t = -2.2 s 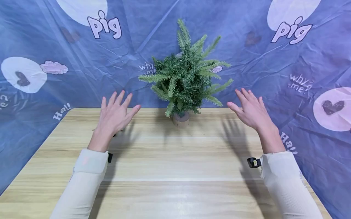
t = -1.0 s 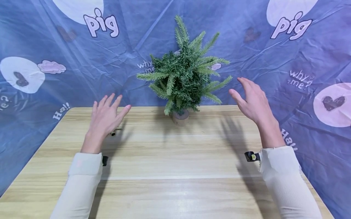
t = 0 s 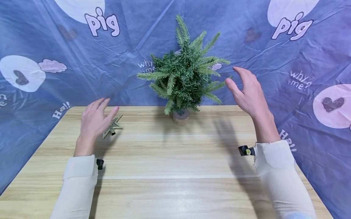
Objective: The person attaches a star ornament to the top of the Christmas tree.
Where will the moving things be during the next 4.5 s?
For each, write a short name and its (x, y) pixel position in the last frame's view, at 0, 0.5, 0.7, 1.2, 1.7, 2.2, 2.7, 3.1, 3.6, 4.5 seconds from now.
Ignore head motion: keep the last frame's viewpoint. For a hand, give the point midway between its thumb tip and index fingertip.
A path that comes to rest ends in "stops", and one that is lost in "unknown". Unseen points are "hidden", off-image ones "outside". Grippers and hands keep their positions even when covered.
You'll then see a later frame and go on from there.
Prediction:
gold star tree topper: (111, 123) (111, 123) (111, 123) (111, 123) (111, 123) (111, 123) (110, 123) (108, 122) (106, 116) (104, 111)
left hand: (113, 102) (107, 104) (102, 105) (98, 110) (101, 117) (103, 123) (104, 126) (103, 125) (102, 121) (101, 117)

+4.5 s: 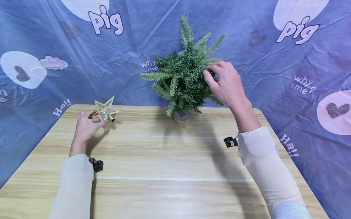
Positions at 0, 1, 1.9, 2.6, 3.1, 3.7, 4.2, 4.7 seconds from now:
gold star tree topper: (105, 110) (108, 97) (110, 88) (113, 79) (119, 69) (124, 58) (133, 53) (144, 46)
left hand: (102, 116) (106, 103) (108, 95) (110, 86) (117, 76) (121, 65) (131, 59) (141, 53)

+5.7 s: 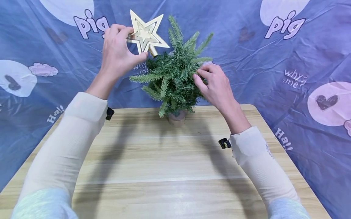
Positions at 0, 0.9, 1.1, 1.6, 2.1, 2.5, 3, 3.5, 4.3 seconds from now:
gold star tree topper: (146, 33) (152, 22) (155, 22) (160, 22) (164, 21) (166, 20) (172, 23) (175, 24) (176, 28)
left hand: (142, 40) (148, 28) (152, 28) (157, 30) (161, 32) (164, 29) (168, 29) stops

